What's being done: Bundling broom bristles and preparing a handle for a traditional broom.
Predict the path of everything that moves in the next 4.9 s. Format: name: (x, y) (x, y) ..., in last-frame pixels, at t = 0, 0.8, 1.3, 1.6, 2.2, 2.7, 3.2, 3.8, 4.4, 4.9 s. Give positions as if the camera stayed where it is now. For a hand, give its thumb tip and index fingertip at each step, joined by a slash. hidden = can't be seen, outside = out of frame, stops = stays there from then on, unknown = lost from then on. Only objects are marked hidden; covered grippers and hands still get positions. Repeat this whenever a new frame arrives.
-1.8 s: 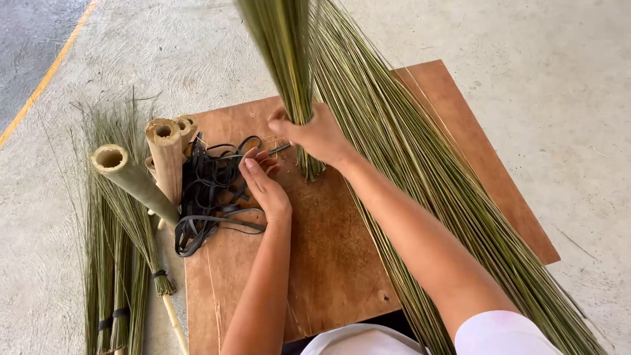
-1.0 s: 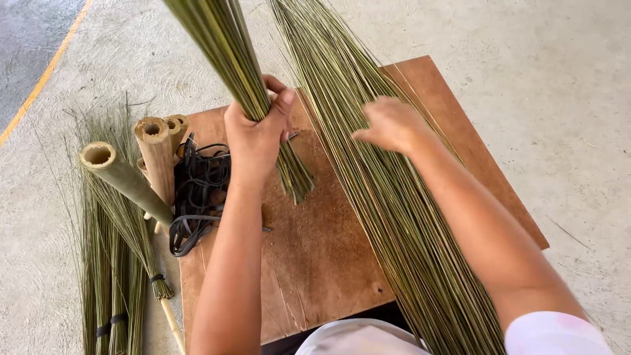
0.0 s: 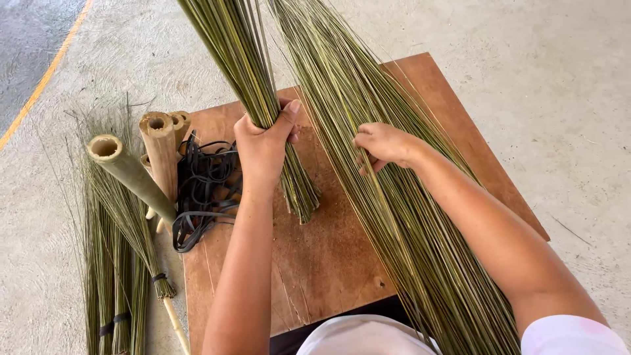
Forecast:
bundle of green broom bristles: (258, 99) (294, 101) (257, 68) (258, 69) (249, 63) (241, 57) (269, 82) (270, 91) (261, 86) (257, 89)
left hand: (294, 104)/(295, 111) (321, 99)/(325, 105) (257, 4)/(258, 3) outside/(255, 10) unknown
right hand: (355, 140)/(355, 151) (291, 20)/(285, 35) (290, 85)/(261, 49) (260, 156)/(264, 93) (344, 181)/(342, 180) (281, 174)/(298, 85) (275, 161)/(271, 140) (278, 175)/(284, 105) (270, 159)/(269, 110) (259, 164)/(260, 103)

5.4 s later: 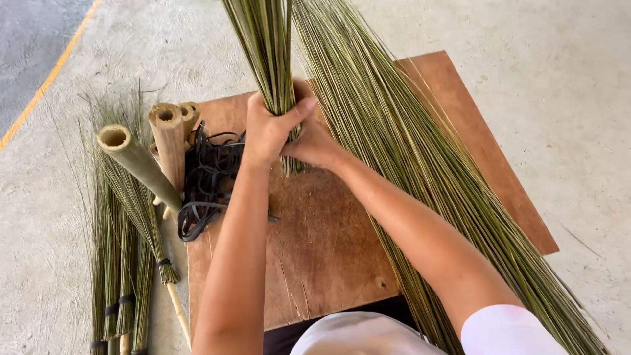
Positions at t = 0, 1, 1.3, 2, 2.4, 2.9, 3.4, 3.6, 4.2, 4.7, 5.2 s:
bundle of green broom bristles: (275, 84) (259, 90) (261, 89) (276, 112) (275, 117) (286, 137) (291, 140) (287, 141) (290, 138) (290, 140) (295, 139)
left hand: (314, 105)/(303, 99) (311, 90)/(272, 79) (304, 98)/(291, 102) (300, 142)/(307, 136) (301, 129)/(298, 148) (312, 163)/(308, 175) (315, 166)/(309, 178) (313, 166)/(309, 177) (316, 167)/(311, 179) (317, 167)/(311, 180) (328, 172)/(340, 174)
right hand: (270, 158)/(277, 106) (280, 178)/(283, 148) (277, 189)/(276, 160) (311, 220)/(306, 223) (341, 215)/(343, 200) (406, 128)/(425, 131) (444, 131)/(454, 130) (444, 118)/(448, 117) (431, 125)/(434, 130) (381, 118)/(379, 127) (317, 89)/(317, 97)

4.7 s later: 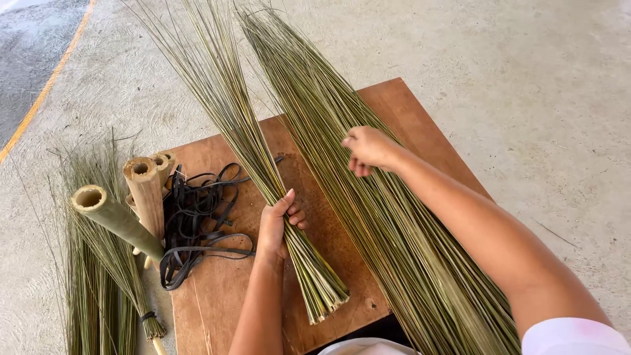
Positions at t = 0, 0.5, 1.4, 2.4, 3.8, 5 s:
bundle of green broom bristles: (261, 168) (266, 166) (283, 166) (253, 176) (260, 178) (273, 175)
left hand: (291, 191)/(286, 204) (301, 195)/(313, 195) (318, 202)/(317, 198) (292, 201)/(289, 198) (294, 200)/(287, 193) (300, 197)/(301, 188)
right hand: (348, 139)/(347, 147) (285, 116)/(286, 123) (288, 95)/(283, 99) (329, 250)/(336, 254) (373, 140)/(378, 148) (277, 105)/(279, 88)

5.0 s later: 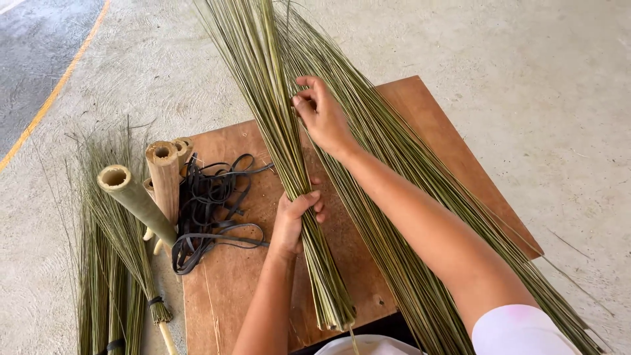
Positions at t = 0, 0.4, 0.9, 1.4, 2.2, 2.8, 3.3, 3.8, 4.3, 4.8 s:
bundle of green broom bristles: (290, 168) (247, 101) (261, 104) (267, 106) (264, 114) (273, 125) (262, 115) (260, 108) (251, 103) (256, 129)
left hand: (315, 191)/(317, 182) (275, 93)/(270, 93) (295, 121)/(279, 114) (305, 129)/(283, 112) (296, 130)/(282, 126) (313, 154)/(304, 132) (303, 145)/(295, 144) (302, 126)/(287, 133) (292, 124)/(281, 135) (296, 171)/(298, 149)
right hand: (296, 99)/(299, 82) (307, 123)/(283, 138) (275, 185)/(289, 149) (279, 184)/(283, 165) (270, 193)/(281, 142) (272, 204)/(274, 195) (270, 203)/(266, 181) (265, 197)/(278, 179) (265, 181)/(272, 167) (282, 228)/(273, 211)

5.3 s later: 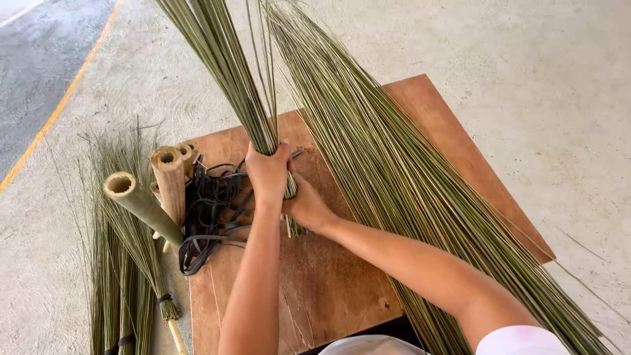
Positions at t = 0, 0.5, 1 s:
bundle of green broom bristles: (254, 118) (275, 135) (286, 148)
left hand: (288, 141)/(279, 144) (304, 158)/(299, 154) (316, 177)/(306, 171)
right hand: (274, 209)/(276, 183) (296, 227)/(289, 231) (298, 237)/(288, 244)

